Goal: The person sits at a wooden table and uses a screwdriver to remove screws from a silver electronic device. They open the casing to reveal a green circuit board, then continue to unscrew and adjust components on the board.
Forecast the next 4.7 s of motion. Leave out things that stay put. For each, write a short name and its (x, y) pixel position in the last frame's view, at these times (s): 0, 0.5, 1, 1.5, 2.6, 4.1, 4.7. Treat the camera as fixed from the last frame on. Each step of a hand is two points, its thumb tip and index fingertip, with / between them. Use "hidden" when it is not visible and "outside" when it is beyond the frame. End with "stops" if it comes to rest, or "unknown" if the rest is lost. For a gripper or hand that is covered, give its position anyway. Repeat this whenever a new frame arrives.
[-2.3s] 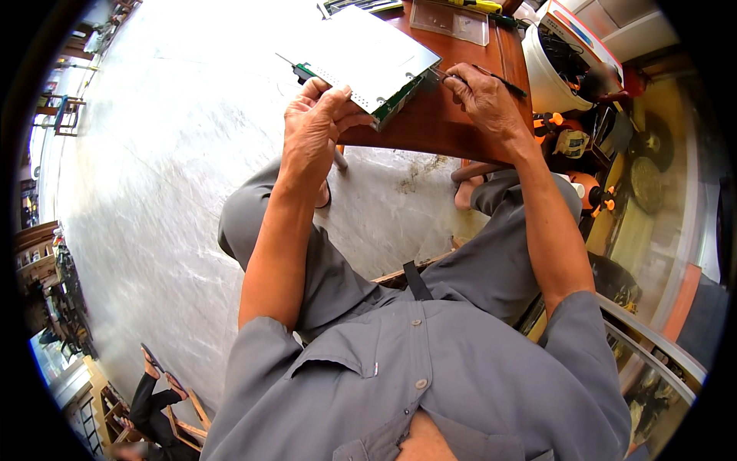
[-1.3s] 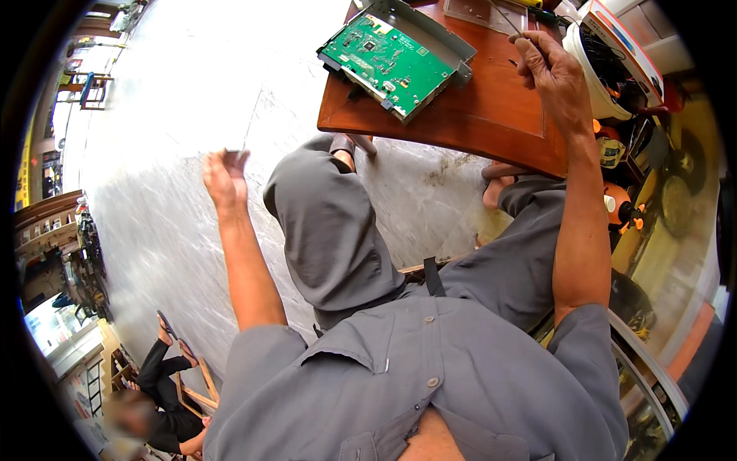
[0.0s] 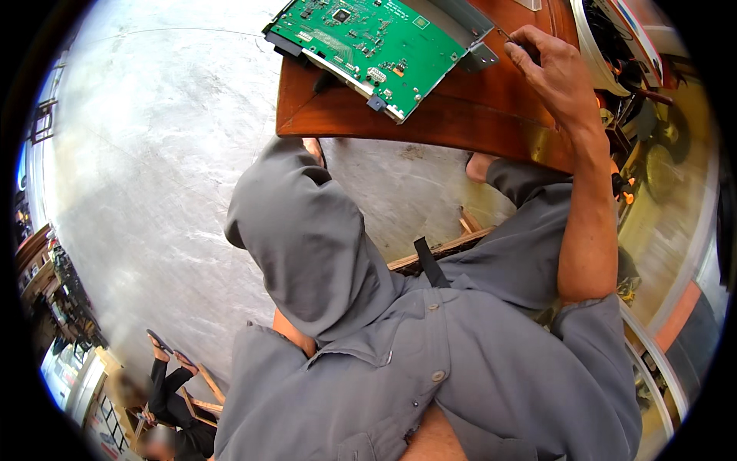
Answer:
metal chassis with green circuit board: (374, 40) (374, 40) (393, 24) (413, 21) (411, 22) (481, 89) (481, 89)
green-handled screwdriver: (509, 38) (506, 39) (501, 33) hidden (520, 60) stops
black-handled screwdriver: hidden hidden hidden hidden (533, 71) (546, 22) (540, 45)
left hand: (308, 232)/(310, 229) (213, 138)/(190, 113) (389, 88)/(381, 64) (445, 97)/(442, 68) (462, 118)/(466, 92) (503, 107)/(482, 57) (488, 72)/(473, 60)
right hand: (509, 47)/(512, 40) (502, 46)/(509, 37) (502, 45)/(514, 36) (508, 45)/(515, 34) (540, 76)/(554, 65) (548, 27)/(538, 28) (571, 24)/(548, 24)

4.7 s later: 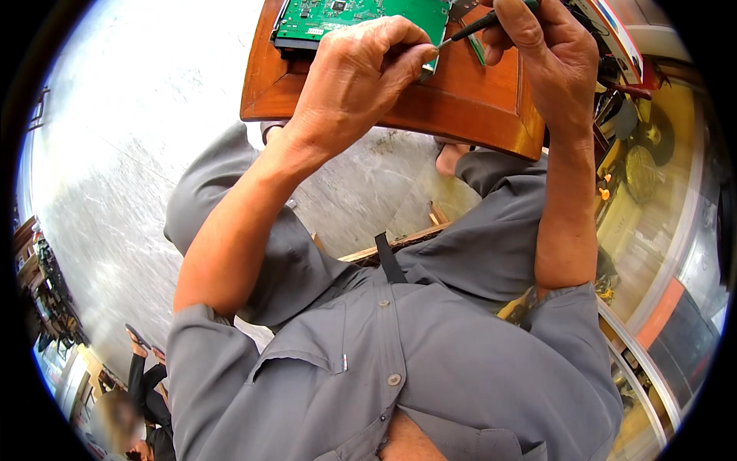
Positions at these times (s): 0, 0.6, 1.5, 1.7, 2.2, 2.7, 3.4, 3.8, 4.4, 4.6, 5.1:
black-handled screwdriver: (481, 23) (463, 31) (454, 31) hidden hidden hidden hidden hidden hidden hidden hidden
left hand: (431, 54)/(419, 44) (415, 29)/(406, 25) (440, 28)/(440, 16) (457, 25)/(462, 18) (466, 18)/(472, 23) (471, 24)/(477, 22) (479, 27)/(487, 29) (472, 24)/(474, 16) (483, 24)/(494, 24) (481, 27)/(498, 28) (482, 22)/(486, 18)
right hand: outside/(489, 2) outside/(480, 10) outside outside/(475, 6) outside/(476, 5) outside/(482, 11) outside/(499, 12) outside/(486, 8) outside/(501, 2) outside/(490, 10) outside

